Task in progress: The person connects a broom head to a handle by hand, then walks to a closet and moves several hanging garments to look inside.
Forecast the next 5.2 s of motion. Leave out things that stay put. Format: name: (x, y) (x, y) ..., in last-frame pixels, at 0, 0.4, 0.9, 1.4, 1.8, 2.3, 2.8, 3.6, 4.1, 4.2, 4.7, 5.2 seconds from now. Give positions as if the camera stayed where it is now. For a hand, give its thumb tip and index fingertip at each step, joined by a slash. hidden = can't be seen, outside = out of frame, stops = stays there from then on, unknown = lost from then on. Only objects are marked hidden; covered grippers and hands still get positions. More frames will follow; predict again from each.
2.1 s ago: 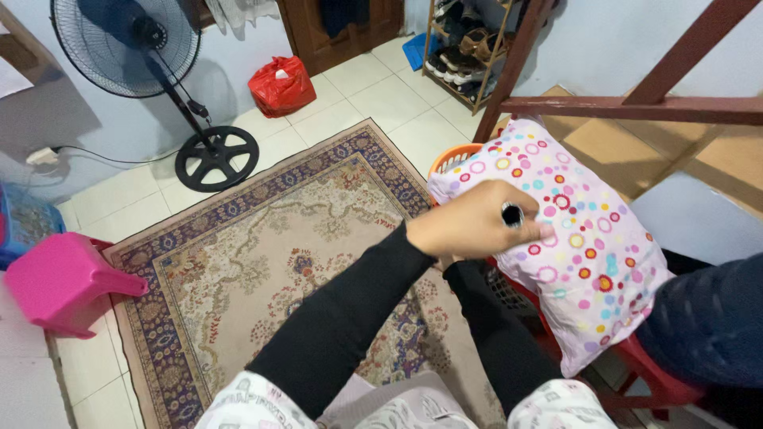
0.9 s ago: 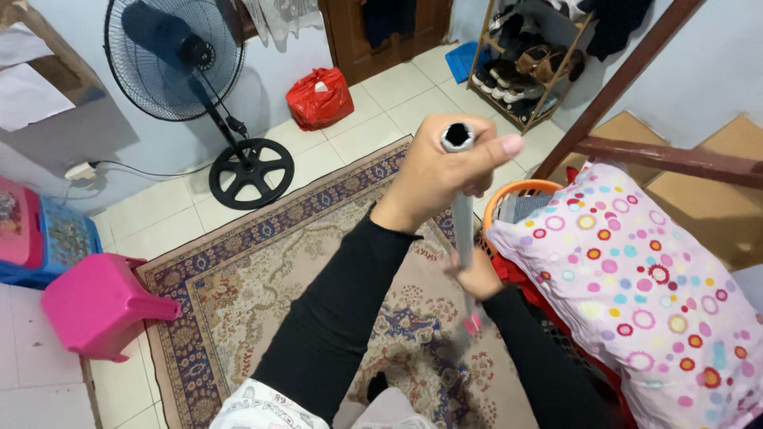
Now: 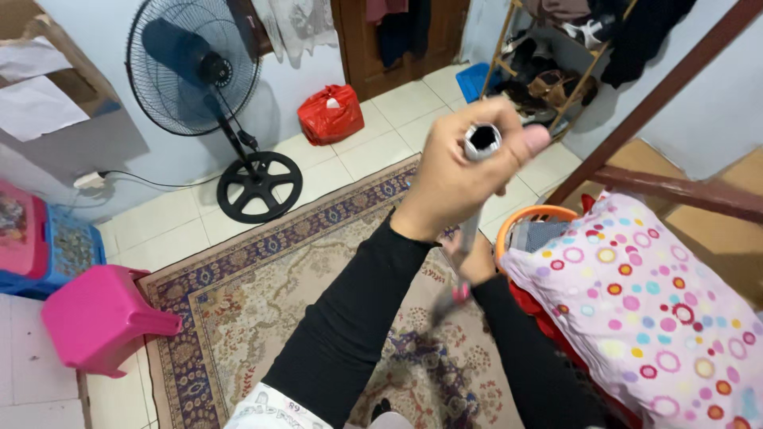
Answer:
gray broom with pink connector: (466, 238) (469, 254) (455, 175) (448, 212) (440, 201) (405, 298) (388, 240) (208, 273) (272, 300) (244, 323) (204, 397) (258, 209)
left hand: (533, 144)/(508, 167) (552, 178)/(528, 191) (493, 64)/(472, 88) (510, 86)/(498, 109) (428, 191)/(430, 194) (440, 147)/(443, 184) (384, 205)/(389, 231) (186, 263)/(204, 277) (147, 344)/(162, 348) (45, 394)/(77, 408) (146, 179)/(164, 197) (155, 197)/(169, 207)
right hand: (443, 240)/(453, 236) (443, 259)/(450, 259) (437, 207)/(432, 203) (420, 259)/(405, 247) (423, 215)/(418, 212) (394, 365)/(389, 366) (383, 258)/(382, 251) (265, 400)/(252, 400) (291, 296)/(291, 289) (270, 318)/(275, 312) (228, 350)/(223, 349) (279, 226)/(283, 221)

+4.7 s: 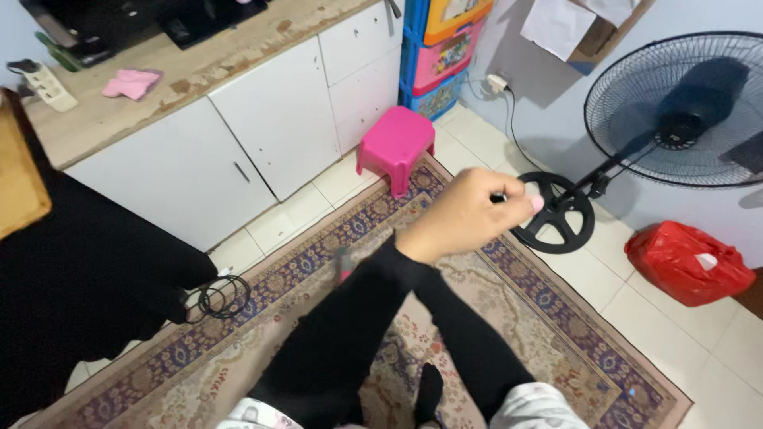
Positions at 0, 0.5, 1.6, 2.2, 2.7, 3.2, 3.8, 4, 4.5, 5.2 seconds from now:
gray broom with pink connector: (346, 272) (522, 253) (505, 183) (483, 101) (603, 154) outside (748, 185) outside (727, 196) (748, 179)
left hand: (540, 199)/(524, 214) (510, 179)/(504, 194) (496, 100)/(485, 114) (684, 3)/(644, 26) (670, 41)/(645, 58) outside outside outside outside outside
right hand: (380, 259)/(381, 254) (505, 267)/(512, 269) (495, 219)/(500, 219) (479, 134)/(480, 147) (564, 195)/(571, 203) (573, 175)/(573, 180) (700, 211)/(699, 220) (716, 200)/(712, 210) (727, 223)/(732, 231) (675, 213)/(675, 219)

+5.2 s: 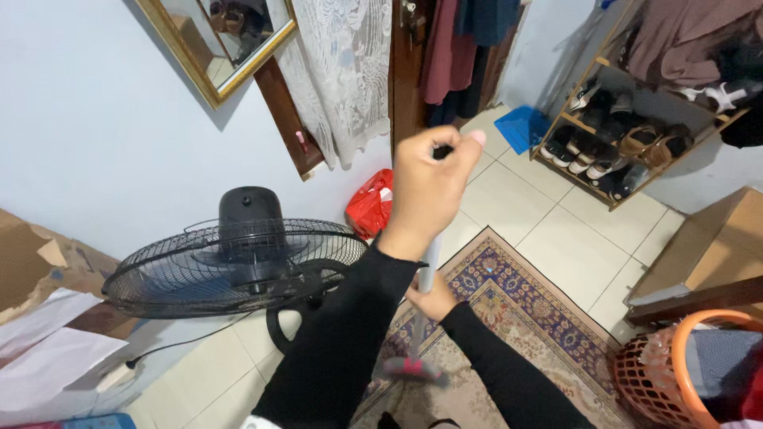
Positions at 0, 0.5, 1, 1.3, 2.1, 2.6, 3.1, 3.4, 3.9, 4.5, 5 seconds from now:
gray broom with pink connector: (426, 281) (445, 242) (486, 266) (516, 287) (563, 221) (630, 124) (563, 211) (524, 170) (374, 336) outside outside
left hand: (479, 137)/(460, 172) (484, 239)/(473, 254) (568, 123)/(546, 158) (601, 186)/(587, 204) (651, 79)/(635, 105) (740, 73)/(702, 107) (659, 99)/(641, 118) (599, 137)/(571, 158) (314, 258)/(306, 300) outside outside
right hand: (403, 286)/(405, 281) (424, 237)/(424, 216) (456, 272)/(462, 276) (481, 239)/(481, 235) (517, 245)/(522, 242) (529, 187)/(533, 183) (518, 223)/(514, 209) (492, 189)/(494, 177) (365, 359)/(381, 339) outside outside

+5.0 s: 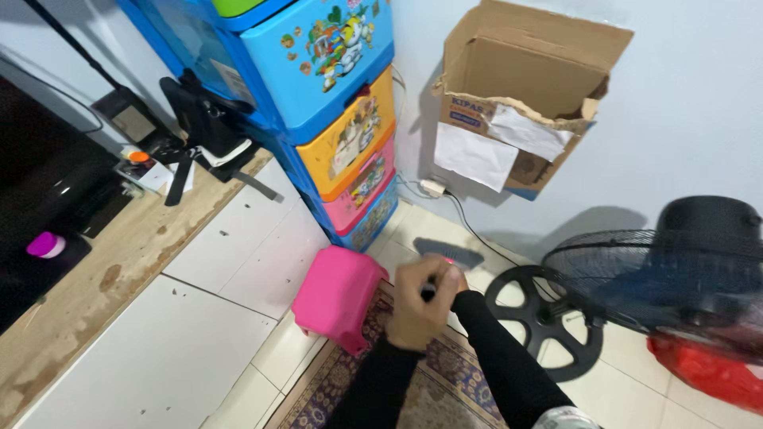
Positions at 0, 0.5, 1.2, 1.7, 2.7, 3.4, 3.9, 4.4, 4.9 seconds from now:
gray broom with pink connector: (439, 272) (530, 342) outside outside outside outside hidden outside hidden
left hand: (455, 271)/(437, 285) (614, 282)/(578, 303) outside outside outside unknown
right hand: (426, 275)/(427, 266) (494, 335)/(503, 341) (652, 417)/(645, 411) outside outside outside outside outside outside

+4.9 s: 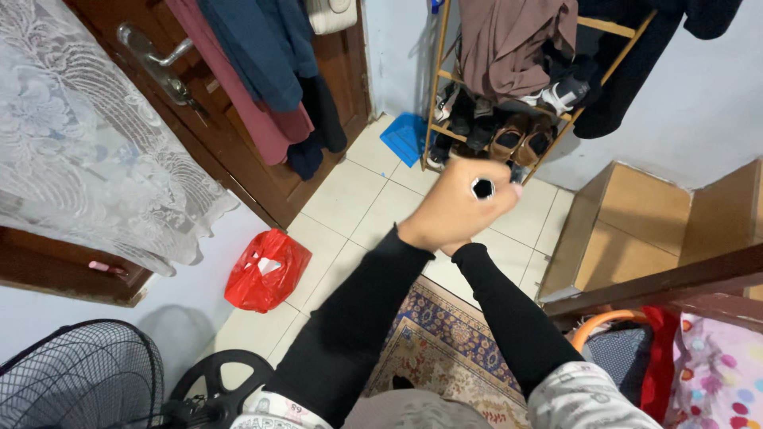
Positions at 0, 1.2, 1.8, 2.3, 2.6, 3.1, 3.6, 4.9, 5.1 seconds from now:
gray broom with pink connector: (482, 188) (429, 142) (374, 181) (429, 130) (526, 120) (519, 127) (422, 125) (416, 45) (373, 126)
left hand: (520, 187)/(505, 196) (414, 120)/(399, 127) (349, 83)/(328, 98) (430, 6)/(408, 36) (515, 44)/(511, 66) (518, 56)/(512, 73) (404, 55)/(405, 69) outside/(402, 16) outside
right hand: (416, 222)/(422, 222) (376, 174)/(384, 175) (380, 212)/(391, 218) (429, 164)/(432, 160) (521, 144)/(530, 147) (505, 163)/(507, 159) (418, 159)/(422, 157) (384, 143)/(387, 141) (366, 133)/(368, 130)

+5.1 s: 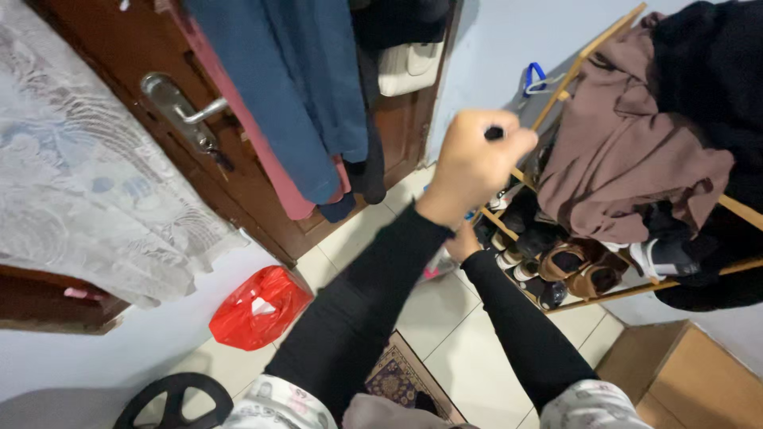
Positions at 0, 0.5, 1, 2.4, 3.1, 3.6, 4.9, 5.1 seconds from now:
gray broom with pink connector: (446, 255) (362, 319) (371, 223) (452, 130) hidden hidden outside (522, 27)
left hand: (529, 139)/(512, 150) (455, 137)/(438, 149) (385, 165)/(366, 169) (509, 33)/(494, 35) (551, 79)/(543, 87) (537, 36)/(526, 56) outside outside/(512, 2)
right hand: (427, 227)/(429, 223) (383, 257)/(378, 245) (372, 184)/(376, 165) (439, 155)/(437, 149) (447, 145)/(445, 138) (428, 149)/(426, 142) (418, 144)/(416, 138) (423, 154)/(421, 147)

